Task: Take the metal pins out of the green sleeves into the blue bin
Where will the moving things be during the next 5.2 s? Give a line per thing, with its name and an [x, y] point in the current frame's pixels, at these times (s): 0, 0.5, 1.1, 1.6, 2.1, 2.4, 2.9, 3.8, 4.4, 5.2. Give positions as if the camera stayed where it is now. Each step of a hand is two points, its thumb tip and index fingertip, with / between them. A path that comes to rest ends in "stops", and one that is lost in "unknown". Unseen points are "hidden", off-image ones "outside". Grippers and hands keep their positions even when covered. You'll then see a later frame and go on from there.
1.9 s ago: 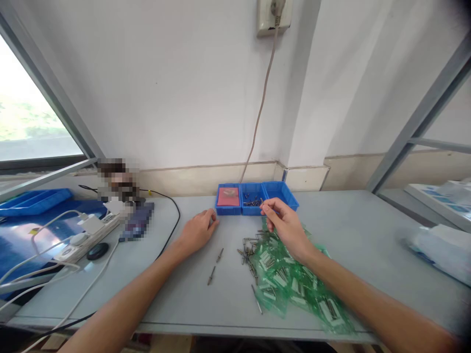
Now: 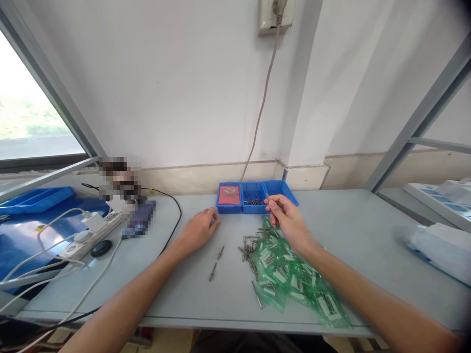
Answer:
small metal pin: [266, 203] [267, 205] [261, 209] [257, 210] [261, 205] [257, 205] [251, 217] [258, 206] stops
right hand: [268, 199]/[266, 203] [264, 203]/[270, 206] [258, 209]/[268, 212] [258, 211]/[258, 214] [261, 207]/[261, 214] [258, 210]/[257, 212] [255, 218]/[254, 219] [260, 208]/[259, 213] [258, 212]/[259, 214] [259, 208]/[255, 214]

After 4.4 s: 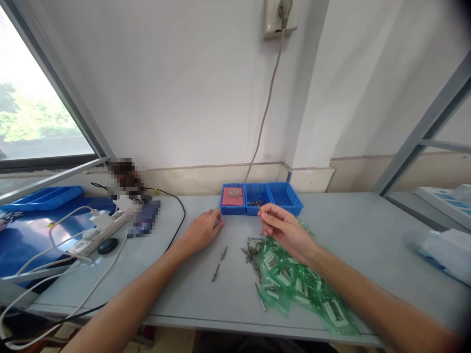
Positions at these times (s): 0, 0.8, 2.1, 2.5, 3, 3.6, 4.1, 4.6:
right hand: [262, 214]/[263, 215] [264, 209]/[260, 215] [266, 211]/[265, 213] [263, 210]/[263, 214] [268, 206]/[266, 212] [261, 211]/[265, 214] [262, 215]/[263, 216] [264, 207]/[264, 213]

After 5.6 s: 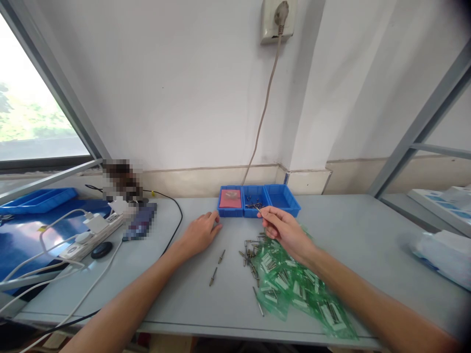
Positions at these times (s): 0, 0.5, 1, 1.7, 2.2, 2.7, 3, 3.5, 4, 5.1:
small metal pin: [258, 209] [258, 210] [252, 221] [262, 214] [258, 219] [258, 220] [258, 214] [259, 213] [252, 233] [263, 207]
right hand: [262, 210]/[261, 217] [260, 213]/[261, 218] [255, 222]/[256, 225] [266, 213]/[264, 215] [262, 218]/[263, 222] [258, 218]/[264, 223] [258, 216]/[259, 218] [259, 215]/[255, 218] [256, 228]/[257, 235] [268, 204]/[270, 202]

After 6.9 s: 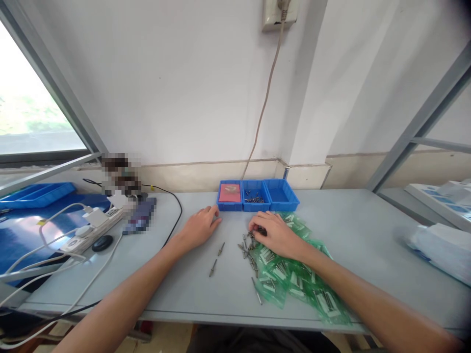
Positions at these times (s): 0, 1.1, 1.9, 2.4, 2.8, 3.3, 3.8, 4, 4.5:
small metal pin: [249, 232] [255, 213] [262, 207] [259, 206] [259, 205] [262, 206] stops
right hand: [259, 231]/[254, 233] [262, 212]/[258, 214] [265, 206]/[263, 211] [263, 207]/[261, 209] [263, 207]/[261, 209] [264, 206]/[266, 213] [266, 208]/[268, 215] stops

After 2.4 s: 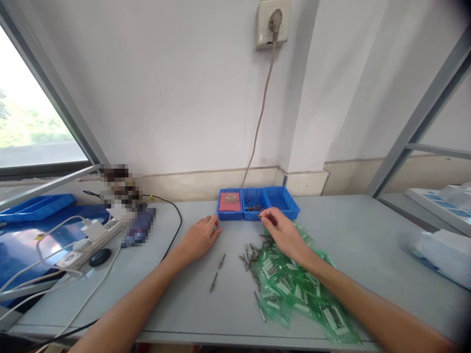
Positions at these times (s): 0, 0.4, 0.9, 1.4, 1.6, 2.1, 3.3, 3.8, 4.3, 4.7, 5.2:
right hand: [264, 216]/[262, 218] [263, 217]/[262, 218] [264, 215]/[266, 223] [266, 218]/[268, 225] [266, 218]/[268, 225] [267, 217]/[268, 227] [260, 221]/[266, 223] [264, 215]/[266, 219] [269, 212]/[271, 220] [266, 215]/[269, 221] [255, 221]/[261, 223]

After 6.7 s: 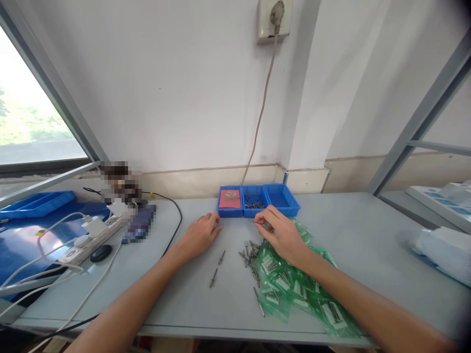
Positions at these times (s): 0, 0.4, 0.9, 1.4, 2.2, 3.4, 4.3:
small metal pin: [253, 221] [254, 217] [258, 210] [257, 211] [252, 219] [255, 216] [254, 222]
right hand: [260, 224]/[257, 225] [257, 218]/[256, 220] [261, 211]/[259, 218] [257, 216]/[262, 219] [253, 222]/[254, 225] [256, 219]/[256, 221] [260, 223]/[261, 226]

